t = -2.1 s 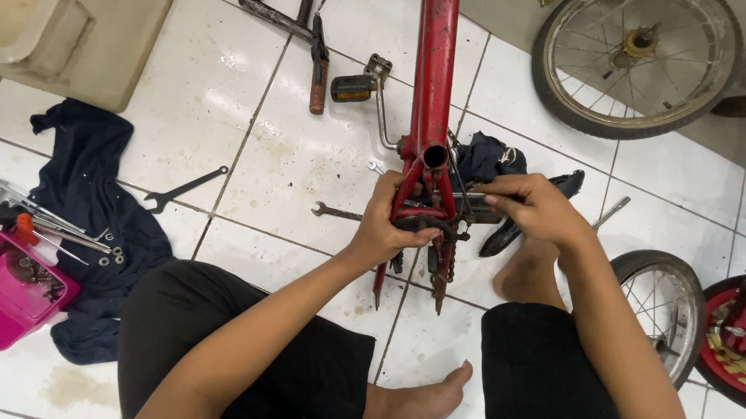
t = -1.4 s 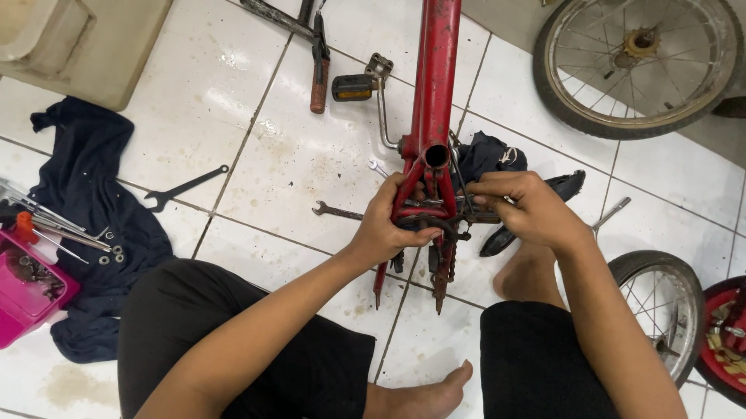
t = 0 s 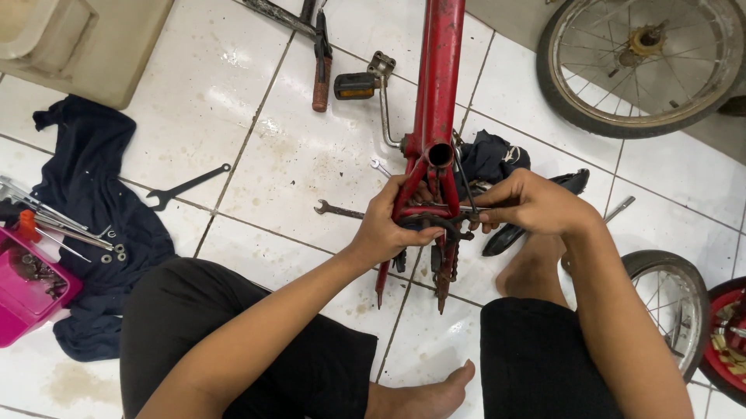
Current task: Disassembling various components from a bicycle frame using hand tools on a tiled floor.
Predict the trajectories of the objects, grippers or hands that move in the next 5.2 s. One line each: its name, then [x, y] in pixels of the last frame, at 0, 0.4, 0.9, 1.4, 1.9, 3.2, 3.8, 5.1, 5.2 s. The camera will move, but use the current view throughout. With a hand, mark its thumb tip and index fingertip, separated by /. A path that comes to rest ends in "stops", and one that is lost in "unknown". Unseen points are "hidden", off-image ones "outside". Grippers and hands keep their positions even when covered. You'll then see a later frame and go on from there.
right hand: [483, 217]/[465, 208] [473, 231]/[461, 226] [438, 235]/[446, 246] [447, 242]/[452, 247] [484, 204]/[478, 203] [472, 219]/[462, 219] [446, 232]/[442, 234] [454, 232]/[452, 236] [446, 231]/[447, 239]

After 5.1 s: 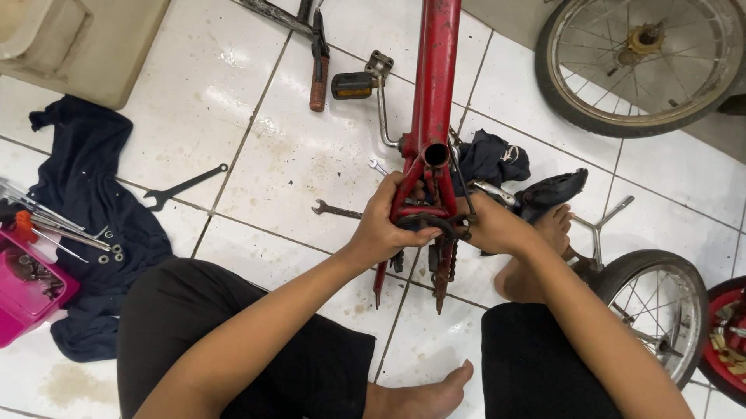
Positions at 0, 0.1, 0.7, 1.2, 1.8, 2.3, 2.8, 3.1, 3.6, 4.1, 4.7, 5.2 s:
right hand: [451, 232]/[450, 236] [443, 232]/[444, 239] [468, 206]/[456, 210] [470, 211]/[458, 218] [462, 212]/[451, 216] [464, 226]/[455, 235] [456, 232]/[454, 240] [474, 210]/[459, 210] [469, 217]/[451, 217] [458, 229]/[453, 233] [469, 210]/[456, 209] [469, 217]/[448, 212]

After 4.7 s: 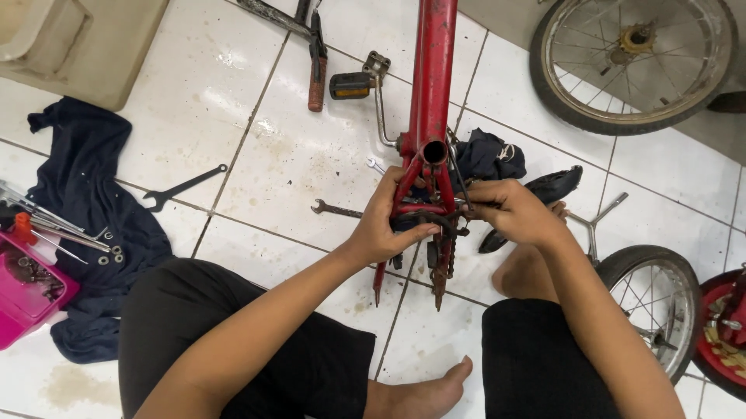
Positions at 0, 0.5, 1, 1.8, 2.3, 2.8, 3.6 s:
right hand: [466, 208]/[453, 207] [465, 215]/[445, 210] [461, 216]/[443, 207] [458, 212]/[447, 208] [458, 214]/[447, 206] [460, 211]/[444, 202] [452, 227]/[438, 218]

